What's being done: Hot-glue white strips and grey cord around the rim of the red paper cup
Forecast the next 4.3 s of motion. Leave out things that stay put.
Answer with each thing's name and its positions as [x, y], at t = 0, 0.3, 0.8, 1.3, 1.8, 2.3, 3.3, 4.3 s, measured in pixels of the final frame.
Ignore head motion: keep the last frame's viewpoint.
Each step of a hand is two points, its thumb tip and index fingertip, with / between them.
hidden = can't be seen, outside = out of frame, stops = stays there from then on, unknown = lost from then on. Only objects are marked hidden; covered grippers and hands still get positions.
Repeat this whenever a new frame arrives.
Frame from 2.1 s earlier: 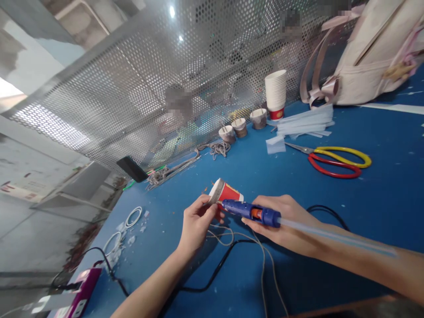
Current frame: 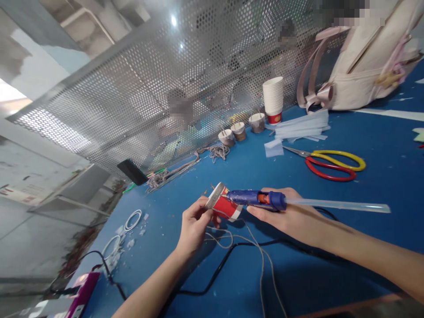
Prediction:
red paper cup: [224, 203] [223, 200] [222, 198] [222, 195] [218, 195] [229, 211] [232, 213] [232, 217]
blue hot glue gun: [258, 199] [260, 184] [252, 172] [255, 172] stops
left hand: [221, 210]/[224, 212] [219, 209]/[221, 208] [221, 207]/[224, 207] [223, 207]/[226, 207] [221, 208]/[225, 208] [230, 217]/[234, 219] [232, 218]/[234, 222] [225, 220]/[232, 225]
right hand: [256, 206]/[261, 213] [260, 196]/[269, 207] [256, 177]/[259, 177] [258, 202]/[257, 192] [241, 210]/[243, 205] [241, 209]/[238, 212] [242, 205]/[243, 208] [243, 207]/[238, 198]

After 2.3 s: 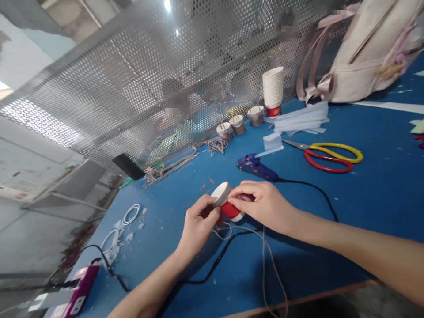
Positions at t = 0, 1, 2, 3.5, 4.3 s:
red paper cup: [228, 204] [230, 206] [231, 209] [230, 198] [216, 184]
grey cord: [264, 241] [264, 241] [264, 241] [264, 240] [240, 236]
left hand: [228, 210]/[233, 211] [230, 211]/[233, 214] [223, 213]/[231, 217] [233, 204]/[233, 206] [215, 193]/[215, 194]
right hand: [240, 201]/[237, 205] [241, 198]/[242, 201] [242, 200]/[237, 191] [246, 195]/[247, 201] [307, 161]/[280, 167]

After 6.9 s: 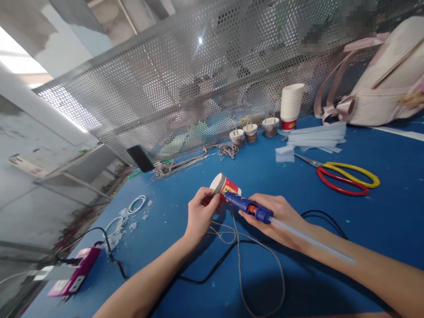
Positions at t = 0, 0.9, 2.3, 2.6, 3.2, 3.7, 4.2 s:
blue hot glue gun: [250, 208] [251, 206] [256, 196] [258, 189] [255, 195] [258, 189] [252, 200]
right hand: [252, 212]/[256, 214] [253, 210]/[257, 213] [256, 203]/[264, 211] [256, 197]/[267, 206] [256, 200]/[267, 210] [257, 197]/[262, 205] [252, 207]/[260, 213]

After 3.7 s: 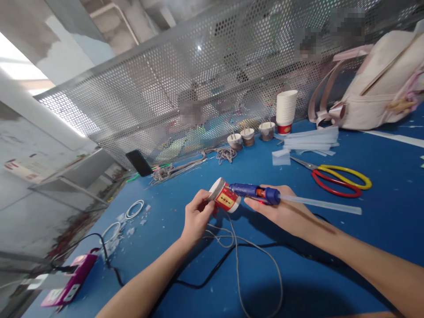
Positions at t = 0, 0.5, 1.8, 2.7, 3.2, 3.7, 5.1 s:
red paper cup: [225, 196] [224, 195] [225, 194] [222, 192] [223, 190] [232, 207] [237, 214]
blue hot glue gun: [256, 193] [250, 203] [249, 206] [264, 180] stops
grey cord: [237, 245] [236, 245] [236, 244] [236, 245] [237, 251] [258, 247] [258, 245]
left hand: [222, 204]/[225, 205] [224, 202]/[226, 205] [225, 201]/[227, 204] [222, 199]/[223, 199] [226, 206]/[230, 203] [232, 209]/[236, 211] [234, 214]/[239, 214]
right hand: [254, 201]/[260, 209] [250, 210]/[258, 217] [248, 212]/[254, 219] [278, 191]/[297, 196] [232, 219]/[233, 215] [247, 206]/[244, 210] [250, 202]/[251, 207]

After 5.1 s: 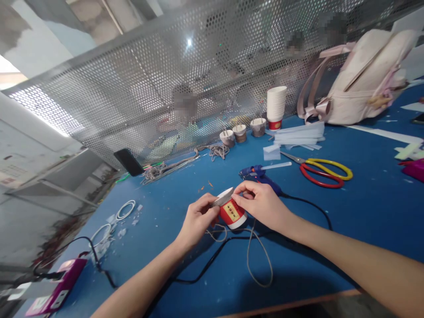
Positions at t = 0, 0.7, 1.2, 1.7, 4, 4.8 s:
red paper cup: [230, 209] [230, 209] [229, 208] [229, 210] [214, 184] [218, 189]
grey cord: [250, 238] [251, 238] [251, 237] [251, 236] [233, 237] [233, 236]
left hand: [227, 210]/[232, 210] [226, 208]/[231, 210] [223, 206]/[230, 210] [222, 208]/[226, 216] [216, 192]/[214, 192] [222, 193]/[221, 194]
right hand: [242, 198]/[243, 202] [243, 199]/[245, 203] [243, 197]/[246, 201] [242, 200]/[236, 193] [300, 154]/[291, 152] [264, 181]/[262, 183]

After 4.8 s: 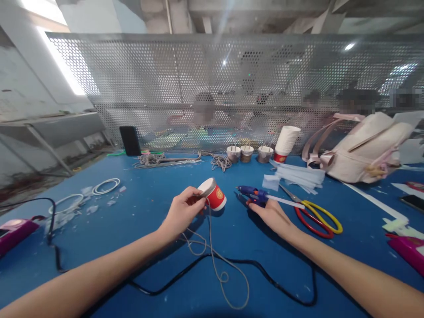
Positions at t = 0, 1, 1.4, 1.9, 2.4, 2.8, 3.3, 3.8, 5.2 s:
red paper cup: [213, 194] [220, 202] [221, 204] [219, 205] [220, 206] stops
blue hot glue gun: [255, 195] [256, 227] [252, 230] [248, 232] [252, 227] [254, 227] [255, 226] [253, 228] [259, 220]
grey cord: [211, 250] [216, 259] stops
left hand: [215, 201]/[213, 200] [222, 208]/[219, 208] [223, 210]/[221, 210] [224, 212]/[221, 212] [221, 212]/[221, 213] [220, 213]/[220, 215] [219, 213]/[219, 215] [220, 212]/[221, 216] [216, 213]/[218, 218]
right hand: [258, 203]/[255, 205] [253, 233]/[254, 235] [249, 234]/[255, 241] [247, 236]/[254, 243] [250, 232]/[257, 240] [250, 230]/[258, 240] [251, 229]/[261, 240] [251, 230]/[258, 240] [253, 225]/[269, 239]

